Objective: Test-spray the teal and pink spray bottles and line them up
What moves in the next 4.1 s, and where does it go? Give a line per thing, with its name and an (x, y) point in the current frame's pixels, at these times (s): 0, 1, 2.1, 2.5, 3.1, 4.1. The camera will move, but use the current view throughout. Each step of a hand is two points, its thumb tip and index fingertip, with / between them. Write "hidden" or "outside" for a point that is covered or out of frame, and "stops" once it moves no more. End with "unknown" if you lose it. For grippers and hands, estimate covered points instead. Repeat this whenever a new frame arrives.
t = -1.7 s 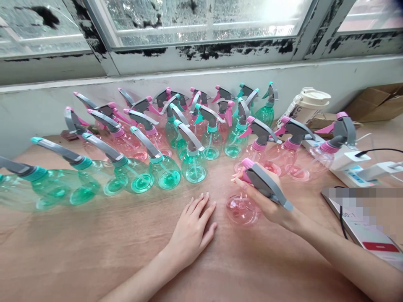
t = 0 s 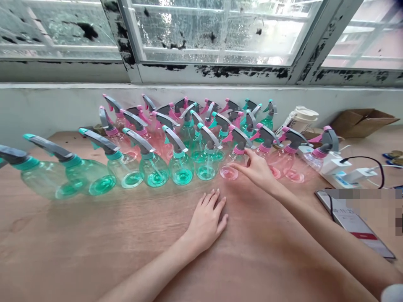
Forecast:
pink spray bottle: (260, 152) (258, 157) (293, 198) (282, 188) (276, 178) (273, 177)
left hand: (226, 215)/(227, 200) (225, 213)/(226, 199) (225, 210)/(226, 197) (229, 210)/(232, 198) (238, 207)/(240, 193) (237, 207)/(240, 193)
right hand: (230, 163)/(238, 153) (254, 157)/(265, 147) (284, 184)/(278, 174) (277, 179)/(263, 169) (266, 164)/(275, 172) (266, 168)/(256, 159)

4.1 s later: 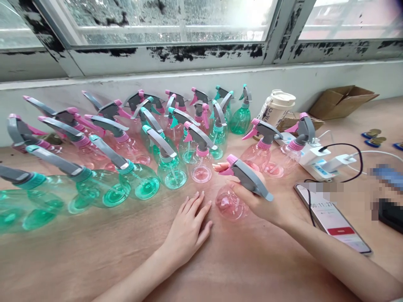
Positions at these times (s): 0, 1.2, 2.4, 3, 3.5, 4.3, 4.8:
right hand: (228, 182)/(216, 171) (229, 187)/(220, 173) (226, 190)/(219, 181) (226, 190)/(218, 184) (225, 191)/(227, 190) (226, 192)/(222, 182) (228, 190)/(227, 192)

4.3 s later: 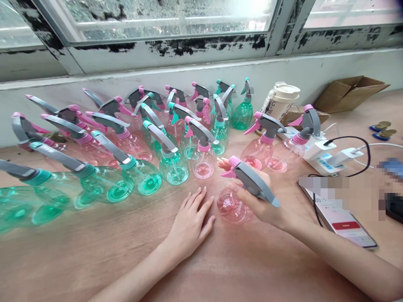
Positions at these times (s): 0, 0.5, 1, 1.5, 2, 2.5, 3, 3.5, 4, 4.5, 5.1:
pink spray bottle: (238, 196) (238, 196) (241, 197) (239, 198) (236, 203) (233, 164) (228, 157) (231, 151) stops
pink spray bottle: (260, 148) (260, 148) (260, 148) (260, 148) (260, 148) (260, 148) (260, 148) (259, 151) (271, 205) (270, 211) (239, 217)
right hand: (228, 186)/(223, 176) (230, 184)/(229, 186) (226, 186)/(237, 188) (228, 186)/(221, 175) (230, 206)/(236, 185) (228, 167)/(244, 166) (231, 163)/(245, 147) (250, 146)/(265, 139) (260, 208)/(279, 193) (262, 197)/(249, 172) (224, 202)/(223, 190)

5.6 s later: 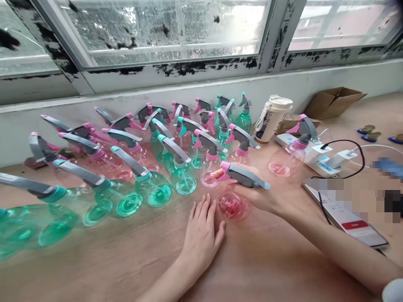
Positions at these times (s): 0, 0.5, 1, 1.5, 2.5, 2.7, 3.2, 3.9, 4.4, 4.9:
right hand: (231, 186)/(219, 180) (220, 187)/(231, 186) (226, 183)/(219, 176) (226, 183)/(219, 177) (228, 183)/(222, 179) (228, 183)/(226, 184) (226, 181)/(235, 187) (229, 183)/(220, 179) (226, 183)/(229, 186) (227, 183)/(236, 190)

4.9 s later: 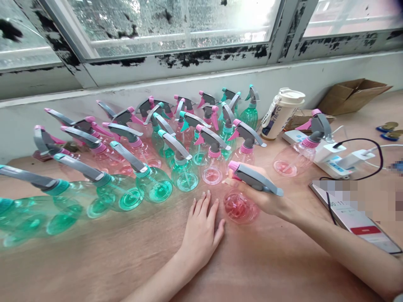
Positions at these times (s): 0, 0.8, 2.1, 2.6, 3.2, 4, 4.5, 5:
pink spray bottle: (244, 199) (242, 198) (247, 199) (283, 177) (269, 156) stops
pink spray bottle: (300, 152) (300, 152) (300, 152) (300, 152) (300, 152) (328, 146) (388, 151) (268, 236)
right hand: (229, 182)/(237, 190) (232, 183)/(225, 183) (239, 194)/(239, 187) (280, 170)/(289, 178) (269, 142)/(273, 148) (298, 150)/(311, 139) (320, 156)/(332, 145) (252, 240)/(243, 204)

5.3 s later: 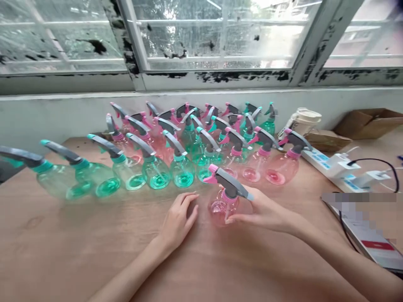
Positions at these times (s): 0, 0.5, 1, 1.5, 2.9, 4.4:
pink spray bottle: (225, 206) (198, 197) (208, 188) (215, 186) stops
right hand: (229, 224)/(221, 196) (212, 217)/(198, 172) (208, 191)/(202, 182) (209, 190)/(213, 193) (210, 191)/(205, 186) (208, 192)/(212, 193)

